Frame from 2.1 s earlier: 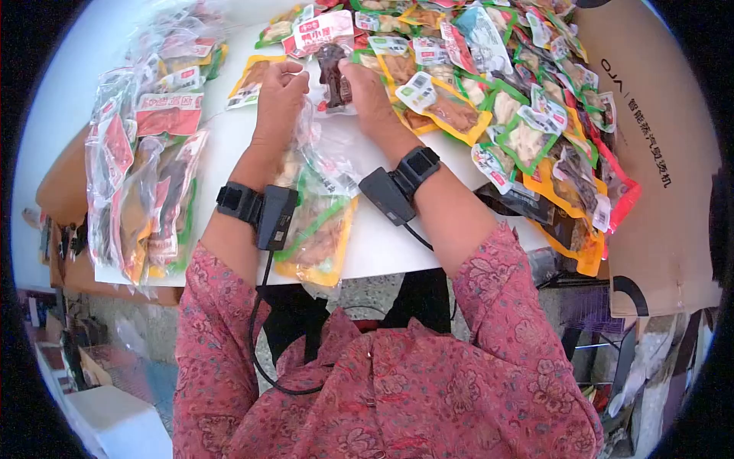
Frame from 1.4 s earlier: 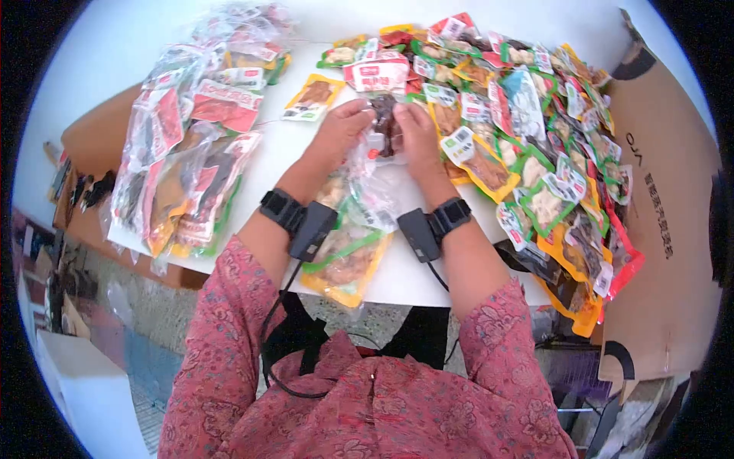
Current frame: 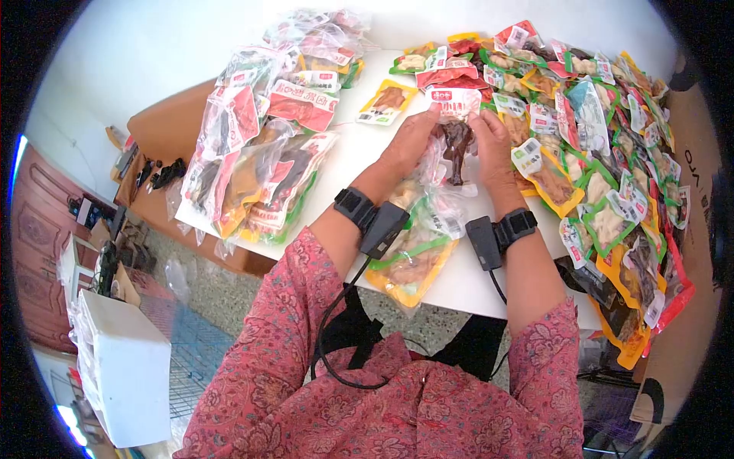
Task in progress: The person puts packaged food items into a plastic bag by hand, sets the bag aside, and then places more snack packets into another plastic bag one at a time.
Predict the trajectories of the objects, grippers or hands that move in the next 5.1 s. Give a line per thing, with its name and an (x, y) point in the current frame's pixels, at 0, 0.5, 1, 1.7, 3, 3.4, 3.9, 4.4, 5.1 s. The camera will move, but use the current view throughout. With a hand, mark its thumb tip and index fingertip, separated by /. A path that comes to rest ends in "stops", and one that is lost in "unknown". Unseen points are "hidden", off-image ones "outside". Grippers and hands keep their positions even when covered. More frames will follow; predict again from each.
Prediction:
dark duck leg packet with white and red label: (455, 135) (458, 139) (458, 137) (464, 140) (418, 207) (424, 213) (436, 210) (440, 212) (441, 214)
clear zip bag filled with snack packets: (420, 229) (423, 231) (423, 228) (421, 233) (411, 207) (424, 217) (433, 220) stops
red and white duck meat packet: (447, 76) (447, 76) (447, 76) (447, 76) (447, 76) (447, 76) (447, 76) (447, 76) (495, 103)
left hand: (433, 105)/(447, 130) (448, 129)/(455, 129) (448, 133)/(459, 123) (451, 135)/(458, 127) (432, 108)/(431, 106) (446, 136)/(445, 136) (447, 143)/(442, 142) (445, 140)/(444, 138) (441, 123)/(440, 127)
right hand: (472, 116)/(468, 125) (473, 118)/(472, 127) (472, 117)/(467, 124) (474, 109)/(472, 113) (451, 142)/(447, 151) (458, 128)/(454, 138) (455, 132)/(451, 142) (452, 119)/(453, 119) (509, 71)/(499, 66)

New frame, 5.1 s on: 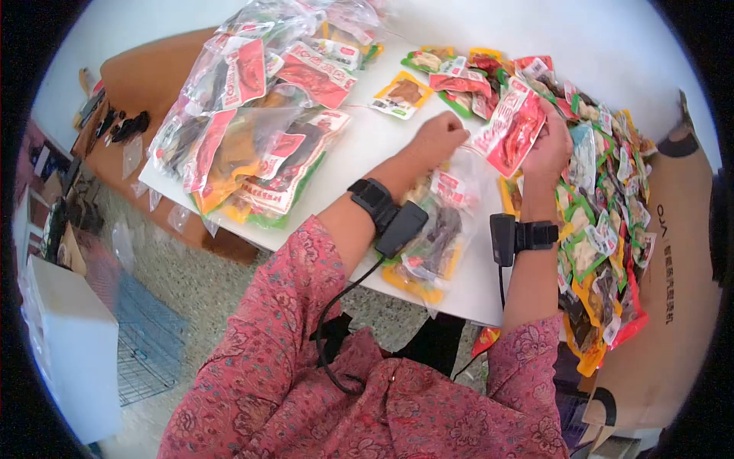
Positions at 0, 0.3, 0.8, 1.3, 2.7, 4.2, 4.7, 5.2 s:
dark duck leg packet with white and red label: (444, 220) (443, 231) (440, 233) stops
clear zip bag filled with snack packets: (436, 227) (433, 242) stops
red and white duck meat packet: (512, 126) (497, 145) (477, 139) (476, 147) (473, 154) (479, 152) (487, 146) (489, 147)
left hand: (465, 134)/(461, 136) (488, 152)/(493, 153) (485, 149)/(489, 151) (481, 143)/(485, 148) (472, 127)/(473, 132) (477, 143)/(483, 134) (479, 161)/(491, 142) (478, 166)/(495, 141)
right hand: (546, 109)/(537, 100) (531, 125)/(524, 119) (502, 133)/(491, 127) (497, 135)/(487, 128) (500, 137)/(484, 138) (507, 135)/(493, 136) (514, 134)/(502, 131) (515, 134)/(504, 131)

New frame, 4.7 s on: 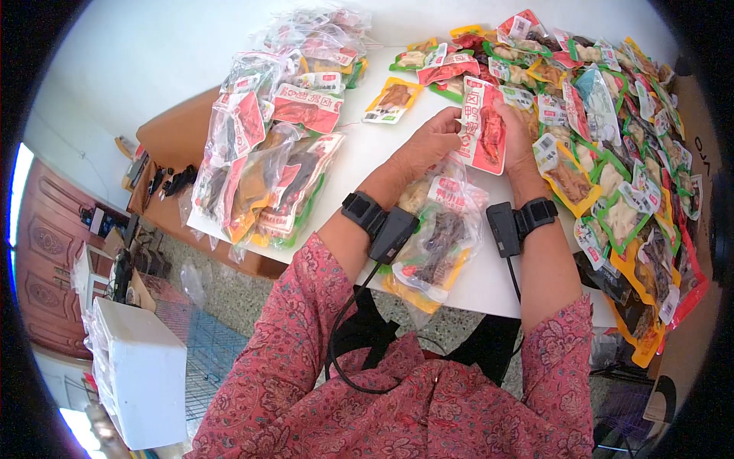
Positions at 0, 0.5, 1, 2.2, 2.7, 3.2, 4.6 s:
red and white duck meat packet: (483, 125) (484, 125) (487, 123) (486, 122) (484, 110) (485, 106) (471, 132)
left hand: (465, 143)/(476, 119) (462, 149)/(478, 117) (465, 154)/(479, 115) (463, 157)/(479, 114) (469, 136)/(471, 135) (461, 128)/(470, 107) (449, 106)/(459, 106)

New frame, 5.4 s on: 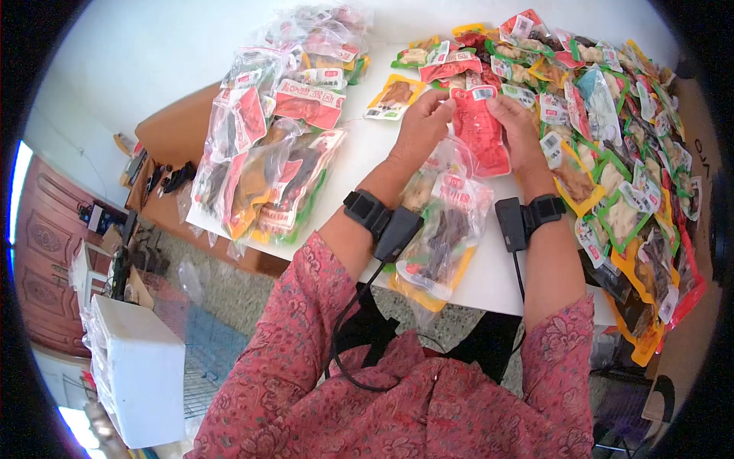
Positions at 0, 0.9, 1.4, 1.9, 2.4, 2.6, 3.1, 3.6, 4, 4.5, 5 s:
dark duck leg packet with white and red label: (448, 227) (424, 261) (431, 266) (421, 285) (433, 240) (437, 231) (465, 233) hidden hidden hidden hidden
clear zip bag filled with snack packets: (442, 229) (432, 224) (438, 230) (432, 243) (422, 224) (427, 215) (440, 204) outside (391, 9) (394, 22) (382, 16)
red and white duck meat packet: (479, 131) (441, 183) (464, 186) (440, 270) (416, 220) (415, 215) (424, 216) outside (394, 4) (396, 26) (385, 15)
left hand: (453, 104)/(455, 106) (465, 133)/(456, 126) (476, 127)/(467, 120) (478, 104)/(466, 95) (469, 131)/(457, 119) (446, 131)/(424, 73) (434, 151)/(429, 158) outside outside (376, 9)/(369, 9) (436, 31)/(442, 20)
right hand: (494, 101)/(485, 103) (468, 130)/(453, 130) (477, 127)/(457, 127) (466, 125)/(435, 126) (430, 170)/(418, 148) (444, 136)/(432, 130) (469, 115)/(457, 110) (477, 104)/(456, 107) (482, 103)/(457, 109) (478, 103)/(456, 109) (473, 108)/(453, 111)

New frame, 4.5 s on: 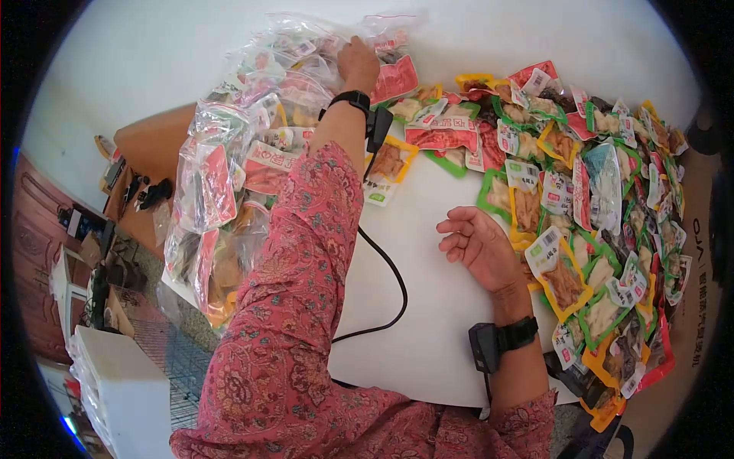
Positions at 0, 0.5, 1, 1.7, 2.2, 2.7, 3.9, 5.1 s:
clear zip bag filled with snack packets: (390, 67) (378, 75) (378, 75) (401, 83) (405, 93) (393, 95) stops
red and white duck meat packet: (393, 79) (385, 90) (385, 90) (410, 97) (418, 103) (397, 103) stops
yellow-edged snack packet: (388, 170) (388, 170) (388, 170) (388, 170) (388, 170) hidden (438, 209) (438, 201)
red and white meat snack packet: (442, 135) (442, 135) (455, 170) (476, 281) stops
left hand: (370, 45)/(361, 43) (440, 85)/(449, 72) (461, 123)/(454, 115) (398, 93)/(389, 78) (417, 110)/(403, 95) (470, 201)/(463, 190) (396, 175)/(413, 169) (403, 165)/(414, 158)
right hand: (482, 218)/(454, 215) (475, 221)/(451, 216) (466, 223)/(446, 217) (466, 224)/(447, 220) (465, 226)/(447, 221) (501, 217)/(478, 216) (487, 208)/(468, 207) unknown

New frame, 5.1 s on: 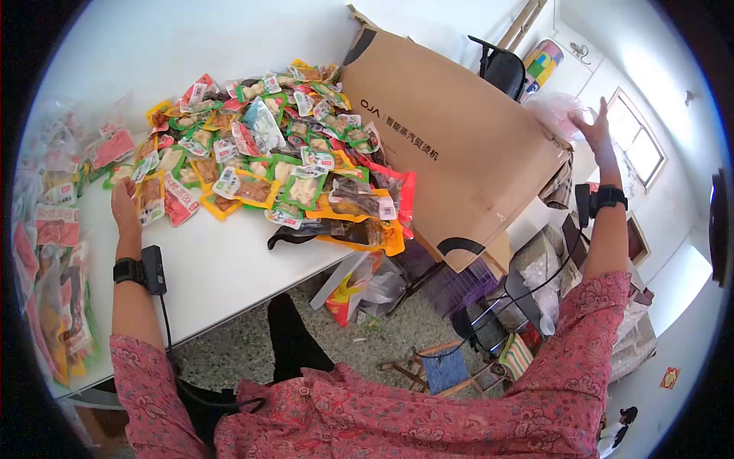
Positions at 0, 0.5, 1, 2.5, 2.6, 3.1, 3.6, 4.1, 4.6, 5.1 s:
large pack of clear zip bags: (555, 115) (539, 109) (502, 43) (193, 275) (197, 273) (191, 274) (191, 276) (192, 275) (189, 279) (191, 334)
thin bunch of empty clear plastic bags: hidden hidden hidden hidden (271, 214) (313, 194) (365, 127) (359, 141) (352, 150) (352, 150)
left hand: (122, 181)/(128, 177) (126, 181)/(132, 177) (157, 164)/(157, 149) (118, 286)/(116, 275) (118, 289)/(116, 283) (115, 297)/(114, 287) (118, 295)/(116, 284) (118, 297)/(118, 285) (116, 296)/(114, 286) (128, 301)/(135, 281)
right hand: (573, 113)/(600, 93) (550, 113)/(553, 103) (580, 62)/(572, 59) (271, 223)/(260, 229) (282, 211)/(272, 216) (355, 181)/(344, 178) (377, 156)/(379, 146) (378, 169)/(377, 163) (259, 284)/(243, 243) (249, 385)/(243, 391)

